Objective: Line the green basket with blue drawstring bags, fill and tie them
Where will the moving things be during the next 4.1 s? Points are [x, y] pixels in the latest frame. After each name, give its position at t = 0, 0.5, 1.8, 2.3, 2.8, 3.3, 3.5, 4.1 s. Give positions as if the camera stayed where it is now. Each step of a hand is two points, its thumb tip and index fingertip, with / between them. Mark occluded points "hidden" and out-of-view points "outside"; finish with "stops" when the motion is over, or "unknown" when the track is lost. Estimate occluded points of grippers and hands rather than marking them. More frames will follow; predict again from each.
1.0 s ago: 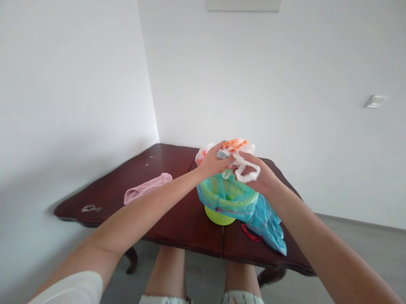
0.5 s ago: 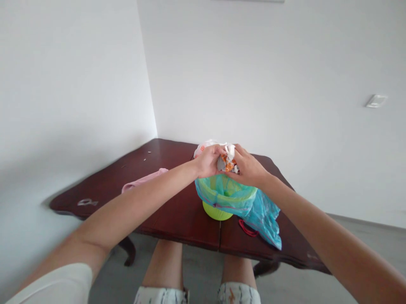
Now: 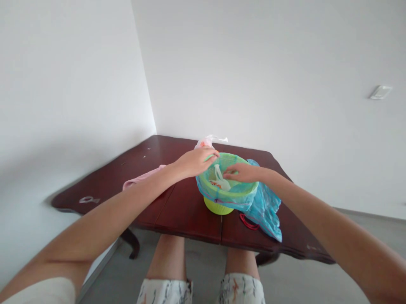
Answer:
crumpled white and orange plastic bag: [225, 168] [222, 180] [222, 180] hidden hidden hidden hidden hidden
blue drawstring bag: [226, 185] [227, 181] [234, 186] [233, 181] [234, 176] [231, 176] [233, 169] [237, 181]
left hand: [214, 161]/[216, 163] [202, 194]/[206, 194] [211, 179]/[202, 181] [207, 162]/[206, 163] [196, 147]/[207, 145] [201, 145]/[203, 144] [201, 139]/[206, 138] [194, 177]/[192, 171]

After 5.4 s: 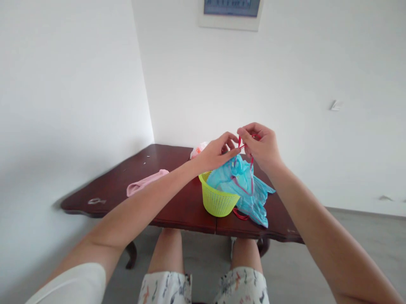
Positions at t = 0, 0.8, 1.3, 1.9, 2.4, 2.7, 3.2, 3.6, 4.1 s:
blue drawstring bag: [232, 177] [231, 180] [232, 177] [229, 177] [229, 185] [228, 188] [224, 182] stops
left hand: [242, 153]/[239, 143] [231, 157]/[226, 166] [231, 163]/[224, 171] [232, 143]/[231, 154] [240, 176]/[236, 170] [250, 181]/[229, 183] [234, 153]/[229, 176] [225, 148]/[231, 161] [234, 158]/[236, 167]
right hand: [236, 126]/[242, 135] [240, 137]/[241, 154] [245, 133]/[253, 147] [228, 138]/[233, 155] [223, 153]/[230, 162] [220, 146]/[229, 158] [227, 161]/[234, 168] [229, 166]/[230, 174] [230, 172]/[232, 176]

